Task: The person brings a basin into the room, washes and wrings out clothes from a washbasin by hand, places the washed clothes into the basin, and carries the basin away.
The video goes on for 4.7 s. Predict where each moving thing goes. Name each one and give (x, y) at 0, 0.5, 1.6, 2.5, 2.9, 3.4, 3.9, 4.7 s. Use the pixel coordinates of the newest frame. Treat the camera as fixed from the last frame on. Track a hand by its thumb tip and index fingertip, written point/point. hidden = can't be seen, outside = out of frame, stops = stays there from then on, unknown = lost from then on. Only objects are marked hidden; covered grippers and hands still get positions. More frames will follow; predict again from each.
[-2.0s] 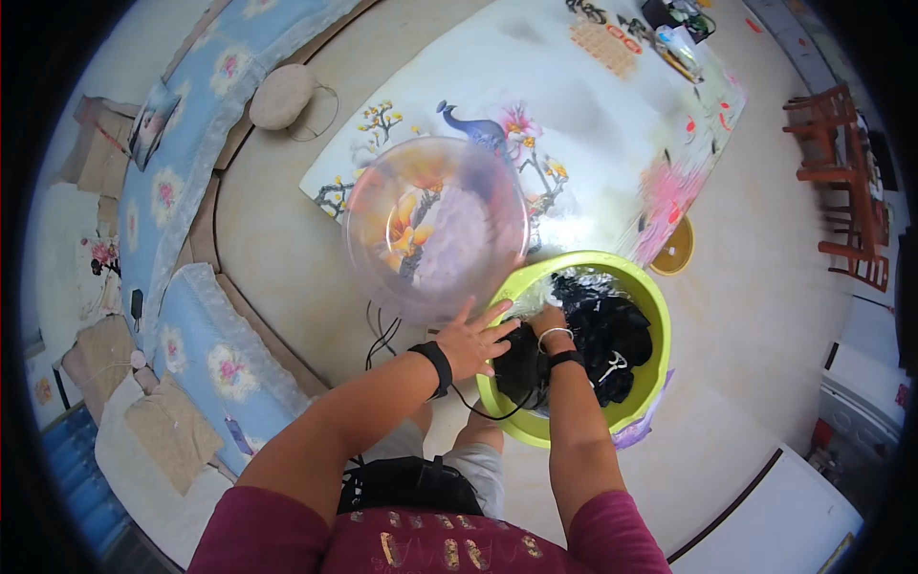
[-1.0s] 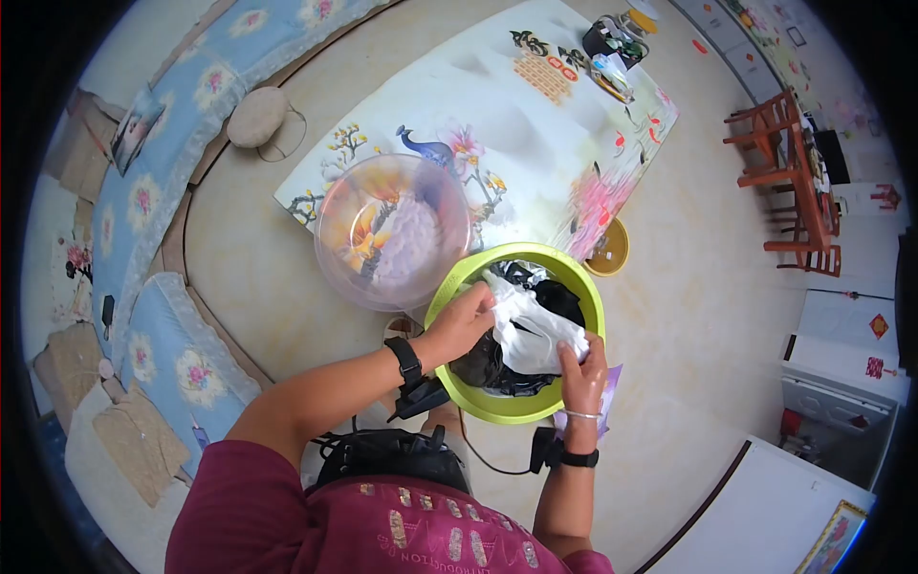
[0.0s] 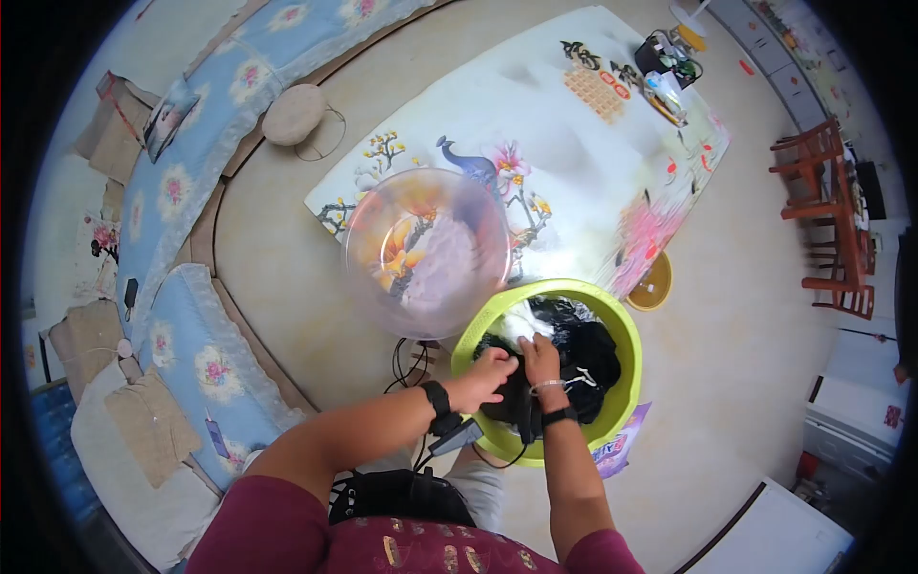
white garment: (522, 324) (516, 373) (535, 363) (570, 409) (576, 404) (591, 408) (568, 420) (435, 250)
left hand: (515, 359)/(507, 357) (518, 351)/(523, 352) (517, 340)/(515, 355) (564, 407)/(582, 400) (578, 365)/(590, 386) (599, 397)/(587, 389) (583, 416)/(577, 405) (405, 246)/(374, 229)
right hand: (524, 336)/(526, 340) (531, 358)/(534, 358) (542, 395)/(552, 376) (619, 406)/(602, 385) (596, 409)/(617, 391) (611, 397)/(596, 384) (585, 395)/(571, 387) (508, 360)/(531, 339)

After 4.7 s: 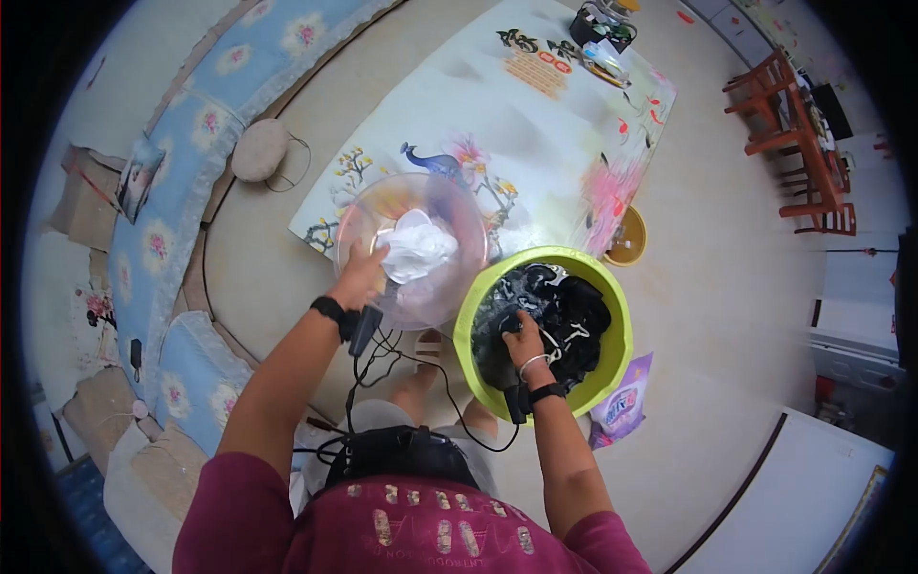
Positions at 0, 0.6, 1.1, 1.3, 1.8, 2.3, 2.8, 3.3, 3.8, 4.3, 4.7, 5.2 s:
small black garment: (514, 321) (510, 339) (583, 361) (582, 350) (530, 355) (543, 355) (530, 327) (515, 335) (546, 345) (590, 334) (558, 348) (615, 352)
left hand: (391, 245)/(360, 237) (415, 294)/(415, 288) (415, 296)/(417, 293) (417, 301)/(417, 298) (402, 316)/(402, 312) (416, 319)/(417, 316) (432, 325)/(435, 318) (481, 355)/(483, 347) (500, 361)/(491, 325) (524, 344)/(522, 344) (557, 345)/(538, 347) (590, 350)/(596, 326)
right hand: (504, 332)/(521, 309) (537, 353)/(544, 353) (646, 375)/(645, 374) (634, 359)/(645, 344) (485, 365)/(486, 335) (559, 358)/(549, 349) (553, 323)/(549, 304) (489, 343)/(490, 326) (561, 365)/(559, 340) (615, 351)/(622, 324) (549, 356)/(558, 318) (631, 355)/(632, 339)

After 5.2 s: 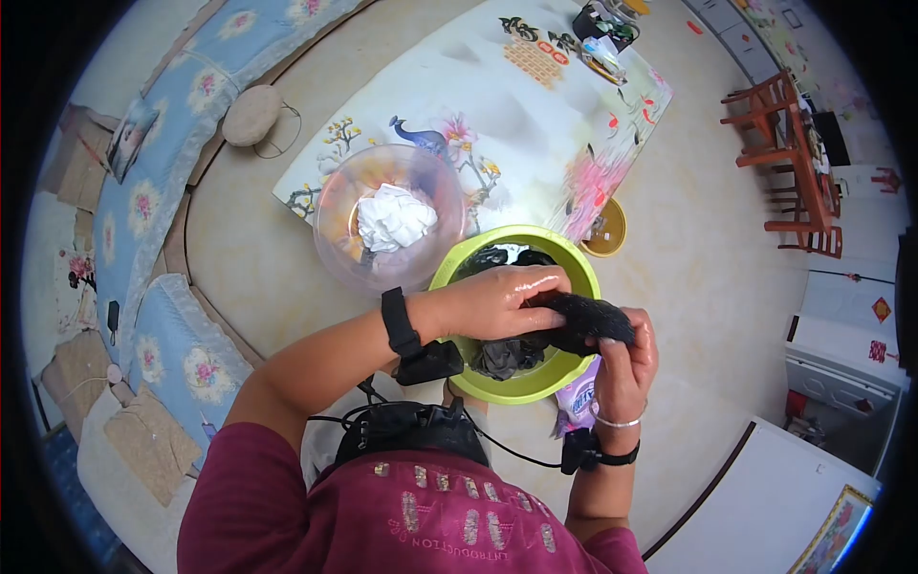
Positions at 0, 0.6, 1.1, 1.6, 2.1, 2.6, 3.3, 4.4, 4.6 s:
small black garment: (579, 321) (464, 290) (502, 271) (487, 299) (481, 285) (480, 289) (480, 280) (537, 339) (546, 341)
left hand: (554, 317)/(563, 295) (448, 312)/(449, 304) (505, 258)/(497, 254) (475, 276)/(476, 276) (461, 280)/(454, 284) (460, 272)/(464, 296) (468, 286)/(457, 287) (520, 312)/(521, 318) (520, 328)/(519, 329)
right hand: (596, 326)/(598, 310) (463, 300)/(462, 277) (493, 280)/(496, 271) (482, 282)/(481, 282) (458, 280)/(463, 267) (470, 304)/(477, 287) (489, 289)/(493, 272) (544, 376)/(554, 349) (596, 358)/(587, 343)

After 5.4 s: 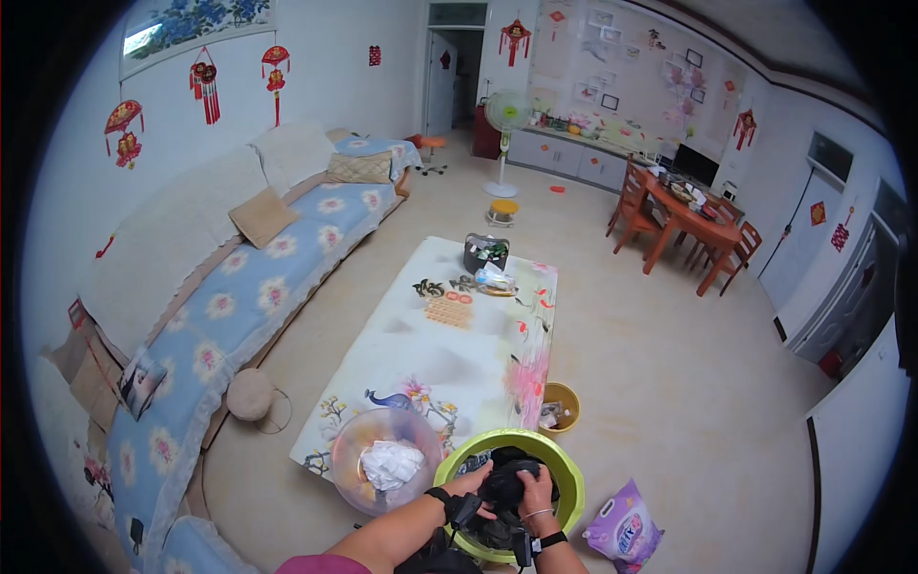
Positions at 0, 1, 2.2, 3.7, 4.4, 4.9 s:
small black garment: (508, 482) (507, 478) (516, 472) (526, 469) (527, 479) (520, 476)
left hand: (496, 462)/(505, 480) (509, 444)/(506, 450) (534, 463)/(523, 463) (540, 458)/(528, 448) (543, 465)/(534, 459) (518, 463)/(511, 451)
right hand: (521, 469)/(527, 461) (531, 464)/(534, 454) (547, 451)/(526, 458) (555, 456)/(539, 451) (541, 458)/(529, 457) (545, 452)/(521, 452)

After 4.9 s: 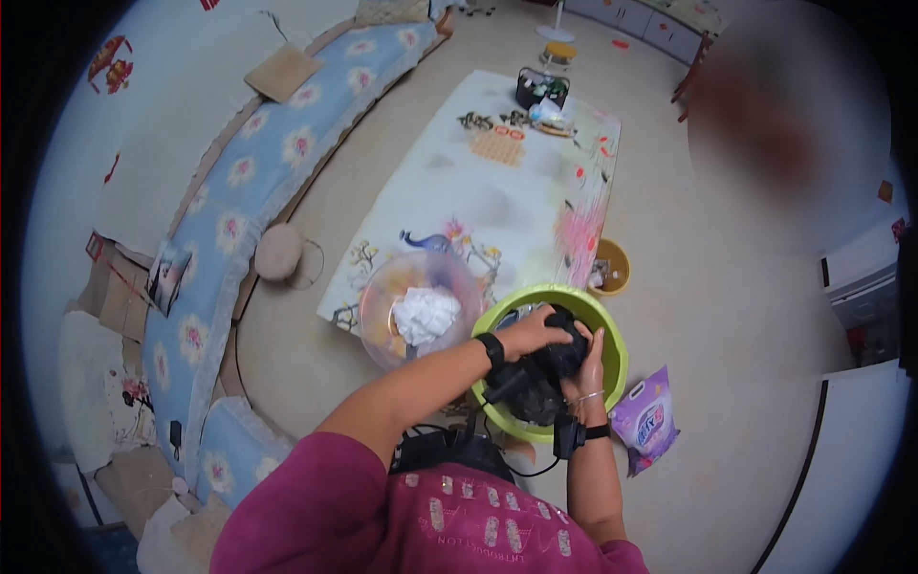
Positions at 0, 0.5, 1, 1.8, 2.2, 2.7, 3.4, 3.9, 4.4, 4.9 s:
small black garment: (565, 344) (422, 302) (401, 302) stops
large dark grey garment: (532, 396) (549, 365) (542, 365) (541, 373) (582, 350) (543, 353) (523, 371) (524, 378) (531, 363) (555, 335)
left hand: (571, 335)/(564, 318) (430, 291)/(416, 274) (436, 338)/(430, 323) (489, 366)/(490, 349) (519, 374)/(531, 321) (507, 342)/(494, 333) (524, 379)/(524, 348) (508, 366)/(518, 352) (518, 361)/(532, 356) (535, 304)/(549, 293)
right hand: (603, 327)/(574, 319) (564, 361)/(560, 363) (558, 358)/(562, 324) (578, 379)/(582, 372) (647, 360)/(655, 341) (581, 378)/(590, 362) (536, 382)/(532, 375) (535, 374)/(532, 364) (538, 391)/(543, 345) (598, 363)/(610, 333)

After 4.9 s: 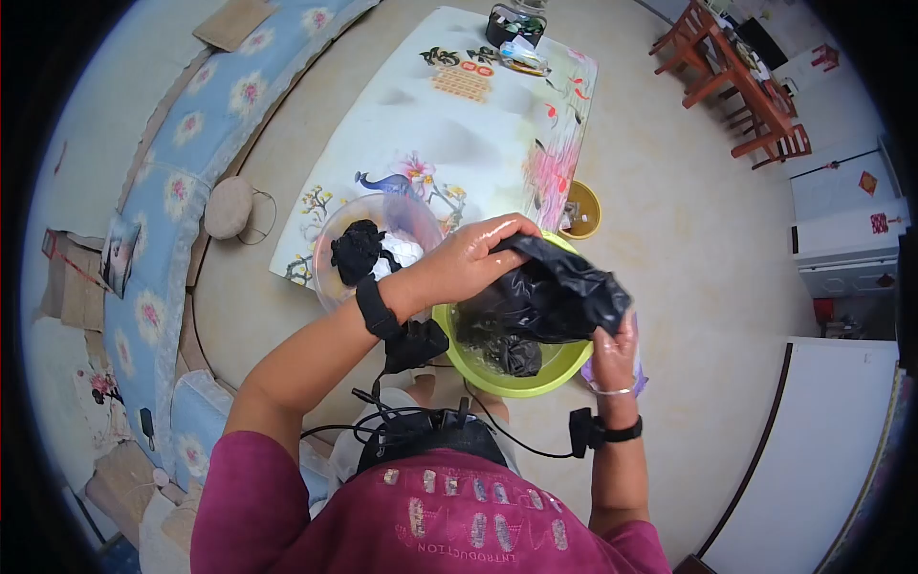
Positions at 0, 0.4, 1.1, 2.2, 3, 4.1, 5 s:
large dark grey garment: (548, 294) (520, 309) (491, 330) (519, 320) (540, 306) (555, 316) (544, 316)
left hand: (522, 256)/(539, 242) (499, 289)/(506, 274) (489, 333)/(493, 310) (492, 347)/(491, 281) (531, 297)/(538, 271) (520, 259)/(552, 290) (529, 303)/(539, 294)
right hand: (587, 321)/(601, 288) (543, 326)/(548, 301) (498, 345)/(497, 319) (553, 325)/(551, 316) (581, 343)/(601, 328) (571, 333)/(570, 317) (559, 311)/(556, 299)

